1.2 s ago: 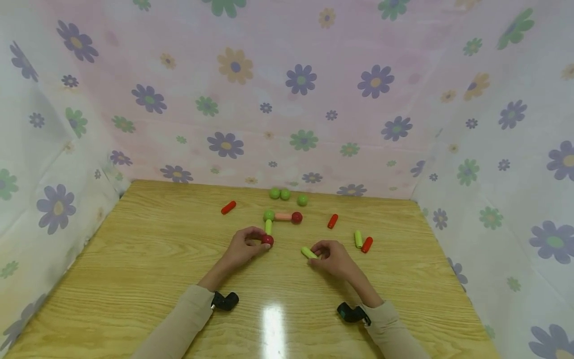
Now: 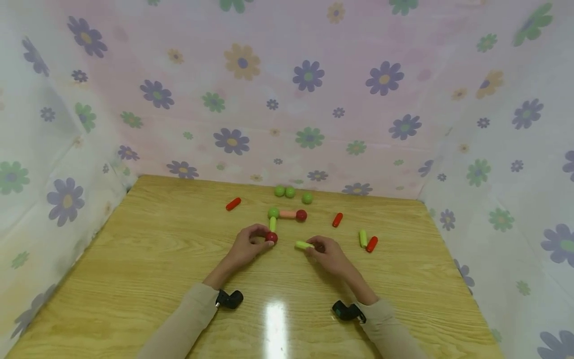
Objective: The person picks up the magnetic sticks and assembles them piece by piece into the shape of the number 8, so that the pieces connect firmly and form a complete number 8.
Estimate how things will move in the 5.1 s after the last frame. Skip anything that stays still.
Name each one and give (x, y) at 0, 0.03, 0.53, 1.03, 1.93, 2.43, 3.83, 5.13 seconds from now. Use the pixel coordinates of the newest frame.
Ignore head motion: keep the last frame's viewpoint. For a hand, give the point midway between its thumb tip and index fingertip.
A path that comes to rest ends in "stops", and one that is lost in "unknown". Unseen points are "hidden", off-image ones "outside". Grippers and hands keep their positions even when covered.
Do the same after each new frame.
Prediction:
yellow-green magnetic stick: (304, 245) (302, 245) (292, 241) stops
right hand: (311, 248) (310, 248) (299, 244) (298, 240) (298, 239) (299, 240) (312, 195) (318, 201)

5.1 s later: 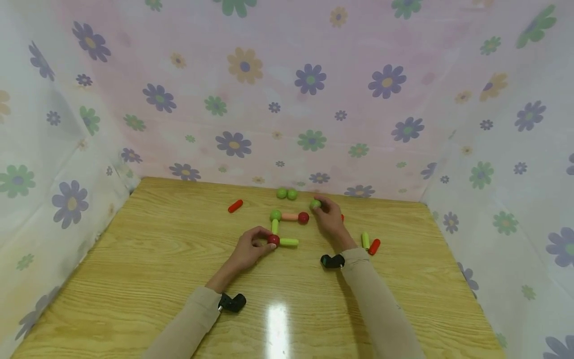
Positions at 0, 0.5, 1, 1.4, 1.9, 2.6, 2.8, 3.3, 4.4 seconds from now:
green magnetic ball: (316, 204) (316, 210) (312, 227) (310, 238) (308, 243) (305, 243) stops
right hand: (320, 203) (325, 208) (320, 224) (315, 238) (313, 244) (311, 244) (311, 245) (310, 244) (334, 222)

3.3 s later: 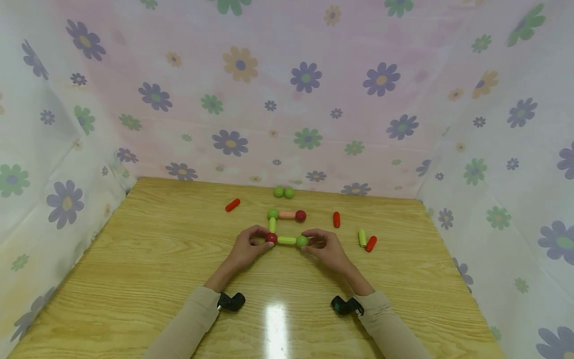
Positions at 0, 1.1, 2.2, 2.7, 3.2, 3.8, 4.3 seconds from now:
red magnetic stick: (336, 219) (336, 219) (336, 219) (334, 219) (334, 220) (324, 219) (313, 221)
right hand: (307, 242) (331, 220) (343, 216) (342, 218) (340, 221) (331, 217) (319, 219)

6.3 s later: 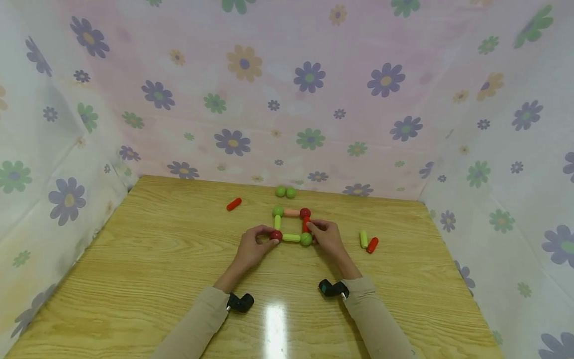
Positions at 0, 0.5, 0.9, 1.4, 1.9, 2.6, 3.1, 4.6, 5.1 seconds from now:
red magnetic stick: (234, 204) (234, 204) (234, 204) (234, 204) (234, 204) (234, 204) (234, 204) (265, 236) (276, 250)
left hand: (282, 237) (283, 237) (283, 236) (282, 236) (272, 232) (240, 205) (239, 204) (273, 242) (281, 254)

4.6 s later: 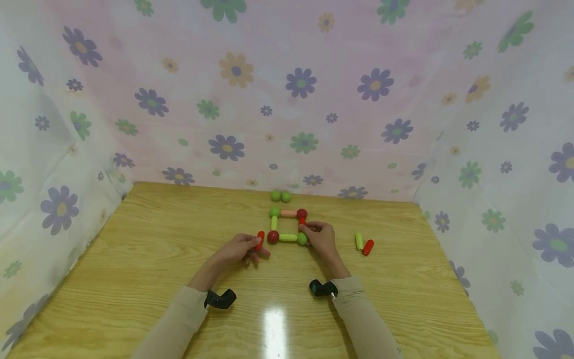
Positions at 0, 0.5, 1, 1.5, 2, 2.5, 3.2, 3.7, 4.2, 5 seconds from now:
red magnetic stick: (260, 240) (271, 254) (270, 253) (271, 252) stops
left hand: (268, 246) (276, 258) (276, 255) (278, 255) (277, 252) (277, 251) (279, 251) (269, 249) (260, 226) (269, 189)

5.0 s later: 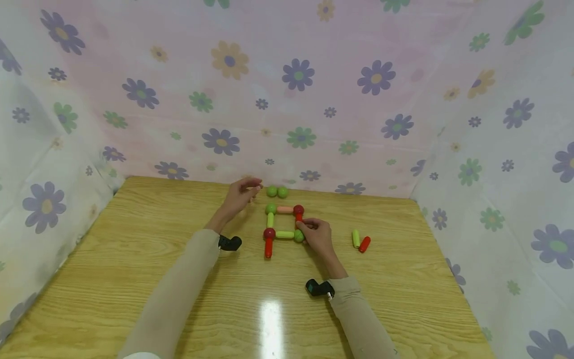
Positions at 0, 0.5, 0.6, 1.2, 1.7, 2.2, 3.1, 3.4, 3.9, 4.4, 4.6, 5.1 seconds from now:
green magnetic ball: (272, 191) (273, 191) (272, 191) (259, 197) (253, 209) (254, 230) (262, 262) (262, 261) stops
left hand: (265, 185) (281, 188) (282, 190) (270, 195) (263, 209) (264, 232) (268, 262) stops

